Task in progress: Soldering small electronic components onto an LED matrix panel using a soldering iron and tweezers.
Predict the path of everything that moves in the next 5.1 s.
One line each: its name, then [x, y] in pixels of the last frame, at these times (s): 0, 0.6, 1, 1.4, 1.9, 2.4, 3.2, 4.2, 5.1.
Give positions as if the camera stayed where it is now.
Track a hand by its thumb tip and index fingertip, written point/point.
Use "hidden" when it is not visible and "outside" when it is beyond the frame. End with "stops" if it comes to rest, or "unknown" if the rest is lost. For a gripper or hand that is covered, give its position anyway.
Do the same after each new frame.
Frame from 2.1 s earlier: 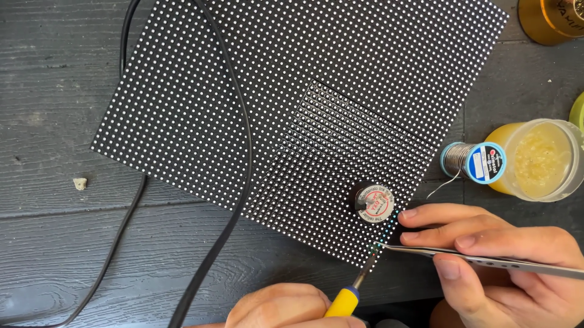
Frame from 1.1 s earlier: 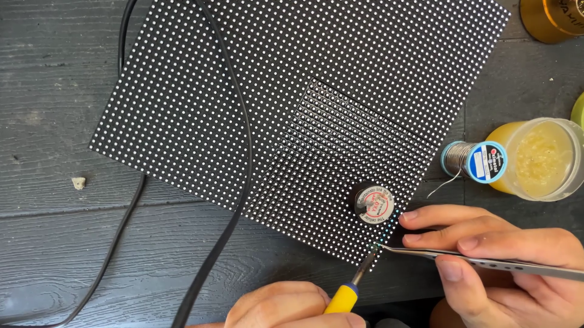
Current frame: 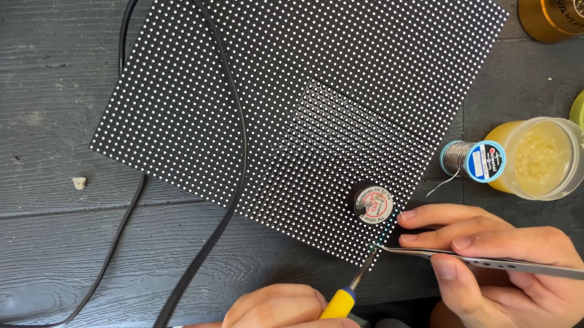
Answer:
blue and yellow soldering iron: [338, 307] [339, 303] [337, 304] [337, 304] [327, 325] outside outside [334, 313] [332, 312]
metal tweezers: [495, 262] [494, 262] [494, 262] [495, 263] [547, 279] [477, 220] [448, 202] stops
blue spool of solder wire: [473, 159] [473, 159] [473, 159] [473, 159] [473, 159] [473, 159] [551, 282] [462, 267] [455, 265]
left hand: [333, 327]/[358, 321] [336, 323]/[360, 324] outside/[350, 320] outside/[360, 326] outside outside outside outside/[350, 326] outside/[348, 327]
right hand: [442, 264]/[459, 243] [441, 264]/[457, 243] [441, 265]/[459, 243] [442, 267]/[462, 244] [556, 290]/[545, 258] [471, 261]/[494, 231] [549, 319]/outside [413, 256]/[423, 260] [406, 254]/[417, 256]

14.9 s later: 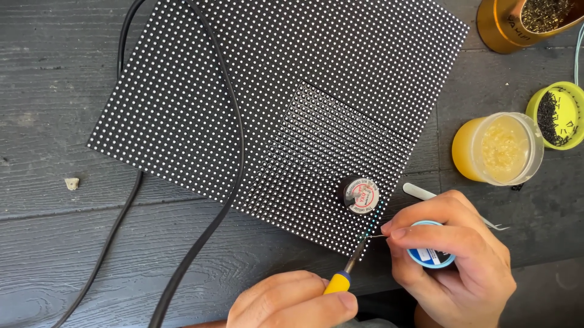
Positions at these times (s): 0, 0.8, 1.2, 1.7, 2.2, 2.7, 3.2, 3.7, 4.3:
blue and yellow soldering iron: [337, 286] [336, 286] [335, 287] [332, 290] [332, 294] outside hidden hidden outside
blue spool of solder wire: [431, 245] [430, 244] [429, 244] [429, 244] [430, 243] [519, 258] outside [581, 185] [583, 191]
left hand: [338, 310]/[346, 296] [338, 312]/[348, 298] [336, 312]/[346, 298] [335, 310]/[345, 301] [334, 316]/[343, 306] outside unknown
right hand: [391, 233]/[399, 237] [390, 234]/[398, 237] [390, 233]/[396, 236] [388, 233]/[397, 236] [390, 233]/[400, 236] [491, 255]/[516, 239] outside outside [519, 288]/[523, 252]

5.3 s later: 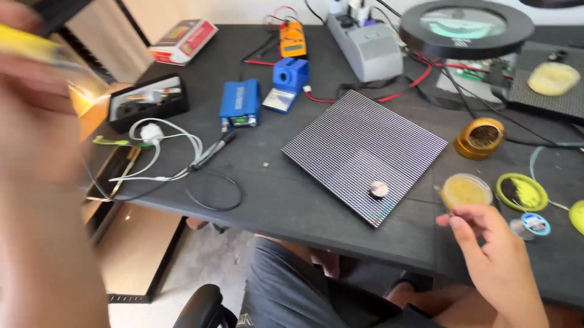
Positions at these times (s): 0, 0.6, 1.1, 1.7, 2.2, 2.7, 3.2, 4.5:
blue and yellow soldering iron: [18, 42] [304, 185] [271, 183] [300, 170] [300, 164] [293, 175] [316, 167] [341, 182]
metal tweezers: [449, 209] [412, 243] [443, 241] [451, 223] [464, 225] [463, 223] [461, 221] [457, 241]
left hand: [11, 34]/[17, 20] [300, 193]/[302, 175] [243, 189]/[266, 174] [299, 171]/[294, 166] [299, 163]/[297, 166] [298, 170]/[300, 169] [311, 164]/[311, 165] [336, 189]/[334, 177]
right hand: [456, 220]/[453, 214] [404, 268]/[392, 249] [436, 252]/[436, 239] [439, 210]/[436, 204] [427, 197]/[421, 195] unknown

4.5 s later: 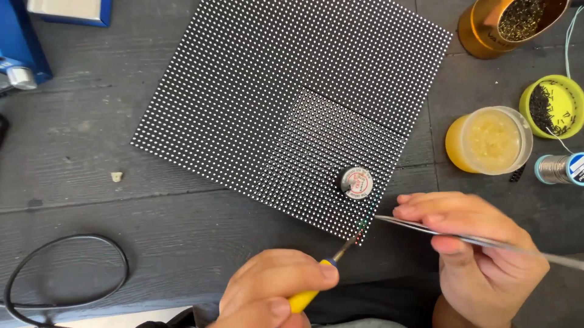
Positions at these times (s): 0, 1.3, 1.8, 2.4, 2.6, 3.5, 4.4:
blue and yellow soldering iron: [301, 299] [328, 252] [330, 247] stops
metal tweezers: [484, 241] [446, 214] [447, 215] [444, 217] [442, 218] stops
left hand: [294, 321]/[283, 304] [328, 263]/[342, 257] [330, 259]/[344, 255] [327, 259]/[343, 251] stops
right hand: [442, 242]/[434, 223] [412, 218]/[405, 207] [412, 219]/[406, 208] [411, 220]/[405, 209] stops

